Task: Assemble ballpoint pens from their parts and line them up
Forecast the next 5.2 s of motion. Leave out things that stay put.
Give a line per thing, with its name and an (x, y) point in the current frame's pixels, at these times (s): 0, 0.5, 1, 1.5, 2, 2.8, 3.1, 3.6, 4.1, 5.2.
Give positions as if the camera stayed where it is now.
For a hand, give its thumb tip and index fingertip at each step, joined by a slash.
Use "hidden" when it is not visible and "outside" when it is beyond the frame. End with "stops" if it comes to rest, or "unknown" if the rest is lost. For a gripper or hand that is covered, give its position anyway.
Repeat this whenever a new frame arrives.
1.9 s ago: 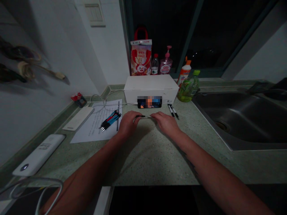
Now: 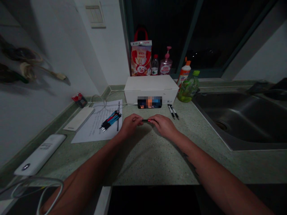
red ballpoint pen: (148, 121) (148, 121) (154, 118) (154, 119) (154, 116) (176, 110) stops
blue ballpoint pen: hidden hidden hidden hidden hidden hidden hidden hidden (117, 116) (149, 120)
left hand: (142, 119)/(141, 119) (143, 120)/(141, 121) (149, 128)/(147, 127) (151, 131)/(149, 130) (149, 129)/(149, 129) (144, 124)/(146, 121) (143, 123)/(144, 120) (121, 113)/(121, 111) (116, 121)/(116, 121) (143, 124)/(144, 127)
right hand: (150, 121)/(147, 121) (151, 122)/(147, 123) (155, 112)/(155, 106) (153, 113)/(152, 106) (150, 117)/(150, 109) (177, 111)/(178, 110) (178, 111)/(176, 111) (172, 112)/(174, 111) (171, 111)/(173, 110) (151, 122)/(148, 122)

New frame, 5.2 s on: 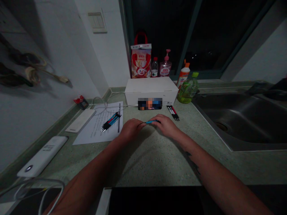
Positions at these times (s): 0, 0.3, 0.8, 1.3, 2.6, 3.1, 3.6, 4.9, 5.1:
black pen grip section: (143, 124) (144, 123) (144, 124) (144, 124) (144, 131) (144, 131) (144, 131) (136, 123) (137, 123)
left hand: (144, 125)/(144, 128) (143, 124)/(143, 125) (145, 126)/(147, 125) (145, 126)/(148, 125) (144, 123)/(147, 123) (144, 125)/(146, 125) (144, 126)/(143, 125) (140, 123)/(141, 124) (141, 124)/(142, 122)
right hand: (152, 123)/(149, 124) (153, 122)/(150, 122) (150, 125)/(148, 123) (151, 124)/(149, 124) (150, 121)/(147, 120) (151, 121)/(150, 118) (151, 122)/(150, 120) (157, 123)/(155, 125) (154, 126)/(153, 127)

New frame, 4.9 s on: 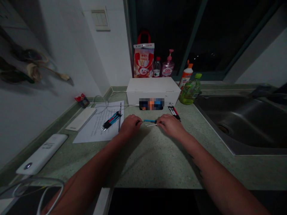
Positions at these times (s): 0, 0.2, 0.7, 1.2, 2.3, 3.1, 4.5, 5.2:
black pen grip section: (137, 123) (138, 123) (141, 125) (150, 120) (150, 123) (151, 133) (150, 122) (152, 121)
left hand: (141, 123)/(142, 124) (142, 124)/(143, 122) (149, 126)/(147, 121) (146, 123)/(147, 126) (147, 125)/(147, 130) (139, 125)/(143, 125) (147, 121)/(145, 122) (149, 124)/(147, 123)
right hand: (158, 124)/(156, 125) (155, 127)/(154, 127) (149, 126)/(146, 125) (152, 122)/(151, 120) (150, 123)/(149, 124) (149, 133)/(147, 130) (151, 123)/(150, 123) (150, 123)/(149, 121)

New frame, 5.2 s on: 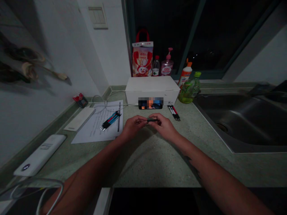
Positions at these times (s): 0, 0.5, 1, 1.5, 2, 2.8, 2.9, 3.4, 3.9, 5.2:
blue ballpoint pen: (149, 120) (149, 120) (149, 120) (149, 120) (149, 120) (149, 120) (149, 120) (150, 120) (150, 122) (159, 115)
black pen grip section: (152, 121) (149, 121) (151, 121) (151, 123) (153, 132) stops
white pen refill: hidden hidden hidden hidden (148, 124) (148, 126) (148, 126) (150, 126) (150, 126) (148, 116)
left hand: (148, 123)/(146, 122) (147, 122)/(146, 121) (146, 122)/(146, 122) (147, 124)/(146, 123) (148, 133)/(150, 134) (139, 124)/(140, 128) (139, 124)/(140, 129) (143, 123)/(144, 124) (140, 121)/(142, 123) (139, 118)/(142, 118)
right hand: (150, 122)/(149, 120) (150, 121)/(150, 124) (150, 123)/(150, 123) (150, 124)/(149, 124) (154, 124)/(153, 124) (156, 124)/(155, 126) (156, 124)/(155, 126) (153, 122)/(153, 122) (154, 122)/(152, 122) (159, 117)/(156, 115)

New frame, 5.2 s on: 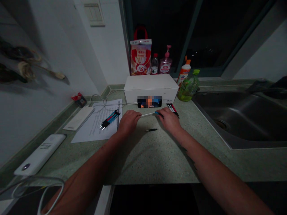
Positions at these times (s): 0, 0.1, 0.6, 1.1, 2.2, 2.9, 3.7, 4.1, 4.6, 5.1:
blue ballpoint pen: (158, 113) (157, 115) (159, 112) (156, 113) (150, 119) (149, 118) (149, 119) (150, 120) (154, 119) (155, 119)
black pen grip section: (152, 130) (152, 130) (152, 130) (141, 113) (144, 119) (144, 118) (145, 119) (144, 119) (151, 126) (152, 126)
white pen refill: (147, 115) (147, 116) (154, 106) (151, 111) hidden hidden hidden hidden hidden hidden
left hand: (138, 117)/(141, 117) (139, 117)/(142, 118) (146, 123)/(147, 117) (137, 116)/(140, 114) (142, 120)/(142, 121) (143, 118)/(141, 118) (143, 118)/(141, 120) (142, 119)/(142, 120) (151, 131)/(149, 131) (151, 131)/(149, 131)
right hand: (158, 115)/(155, 113) (157, 116)/(153, 115) (158, 114)/(154, 107) (158, 116)/(151, 111) (151, 120)/(148, 120) (151, 119)/(147, 119) (151, 120)/(147, 120) (151, 120)/(149, 119) (153, 112)/(153, 107) (153, 112)/(153, 104)

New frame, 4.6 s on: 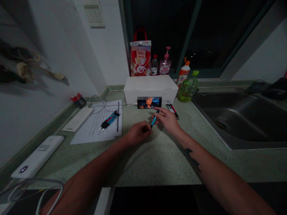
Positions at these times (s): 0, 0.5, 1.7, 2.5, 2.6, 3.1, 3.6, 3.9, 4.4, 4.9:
blue ballpoint pen: (154, 120) (155, 120) (176, 110) (175, 109) (175, 110) stops
blue ballpoint pen: hidden hidden hidden (116, 116) (115, 116) (144, 121) (150, 122) stops
left hand: (151, 132)/(149, 132) (151, 133)/(149, 132) (139, 122)/(141, 118) (111, 119)/(111, 118) (113, 118)/(112, 117) (141, 123)/(144, 120) (143, 121)/(144, 128) (143, 122)/(145, 123) (144, 123)/(144, 123) (144, 122)/(144, 126)
right hand: (153, 113)/(153, 107) (153, 113)/(152, 105) (179, 113)/(176, 109) (176, 109)/(173, 106) (172, 110)/(169, 106) (150, 122)/(146, 121) (152, 123)/(149, 123) (150, 125)/(147, 124) stops

